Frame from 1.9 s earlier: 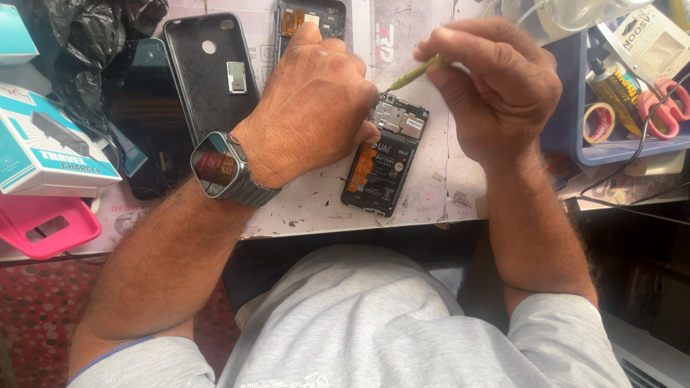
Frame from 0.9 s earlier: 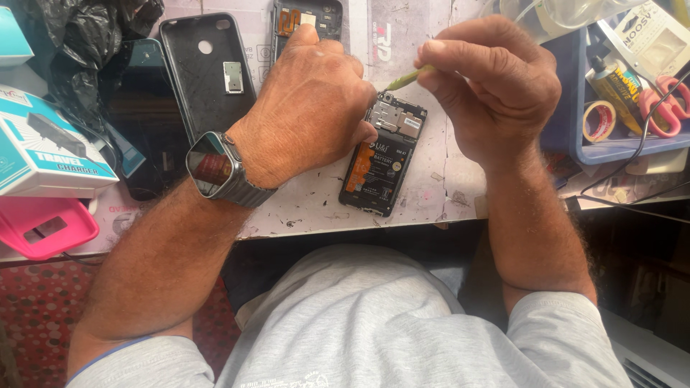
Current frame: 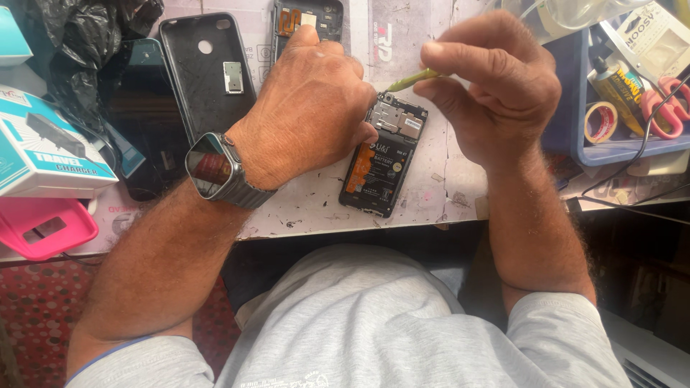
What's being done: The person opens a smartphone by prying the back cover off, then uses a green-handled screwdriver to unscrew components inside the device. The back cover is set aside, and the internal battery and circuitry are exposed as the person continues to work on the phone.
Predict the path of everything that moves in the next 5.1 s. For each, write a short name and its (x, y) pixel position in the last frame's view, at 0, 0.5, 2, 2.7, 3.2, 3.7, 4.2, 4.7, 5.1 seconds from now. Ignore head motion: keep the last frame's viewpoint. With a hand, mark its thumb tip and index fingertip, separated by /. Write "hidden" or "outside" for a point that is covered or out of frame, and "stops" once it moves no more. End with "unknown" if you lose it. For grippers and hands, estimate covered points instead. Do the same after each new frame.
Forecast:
green-handled screwdriver: (418, 77) (419, 77) (411, 84) (414, 81) (420, 72) (429, 72) (448, 62) (463, 80) (479, 85)
left hand: (373, 136)/(355, 107) (373, 135)/(353, 108) (372, 135)/(350, 108) (372, 135)/(352, 108) (374, 136)/(358, 110) (368, 107)/(356, 91) (329, 87)/(314, 75) (384, 115)/(369, 89) (374, 113)/(369, 95)
right hand: (414, 81)/(427, 53) (415, 85)/(428, 57) (409, 91)/(420, 65) (410, 88)/(417, 59) (420, 68)/(425, 47) (439, 67)/(453, 37) (474, 48)/(504, 15) (478, 78)/(521, 35) (491, 81)/(535, 51)

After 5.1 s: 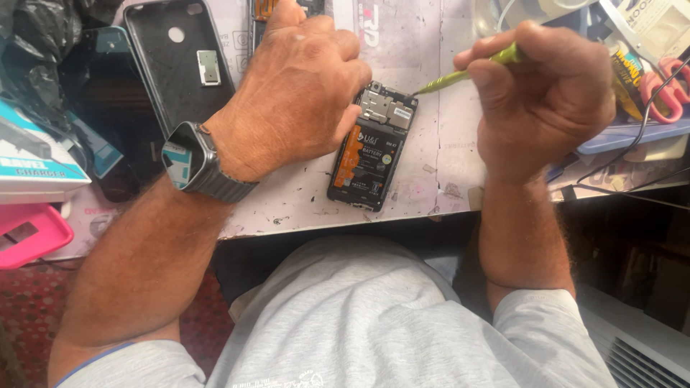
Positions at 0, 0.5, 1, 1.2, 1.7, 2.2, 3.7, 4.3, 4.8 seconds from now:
green-handled screwdriver: (466, 73) (454, 73) (453, 72) (452, 72) (451, 72) (446, 79) (440, 90) stops
left hand: (359, 104)/(353, 85) (362, 101)/(363, 92) (361, 102)/(366, 88) (361, 103)/(364, 88) (363, 106)/(366, 88) (371, 121)/(366, 90) stops
right hand: (479, 70)/(525, 37) (464, 67)/(506, 39) (459, 65)/(497, 36) (459, 64)/(494, 37) (457, 65)/(492, 38) (443, 90)/(468, 53) (440, 92)/(451, 70) (432, 105)/(454, 79) (442, 94)/(466, 69)

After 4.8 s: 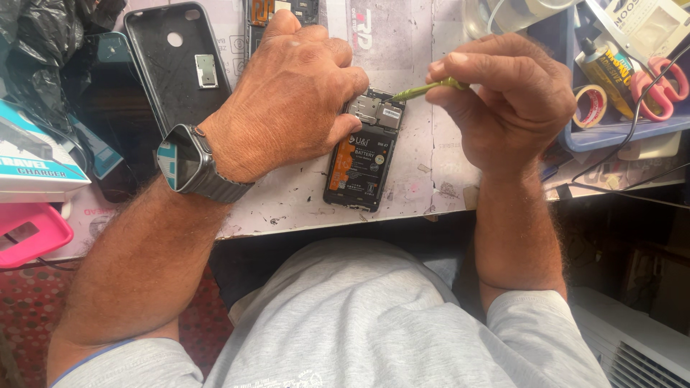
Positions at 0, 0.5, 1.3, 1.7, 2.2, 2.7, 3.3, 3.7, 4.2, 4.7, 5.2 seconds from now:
right hand: (428, 89)/(449, 64) (433, 88)/(440, 68) (434, 86)/(451, 59) (427, 95)/(446, 72) (428, 89)/(436, 72) (423, 99)/(439, 67) (427, 95)/(442, 75) (426, 92)/(436, 74) stops

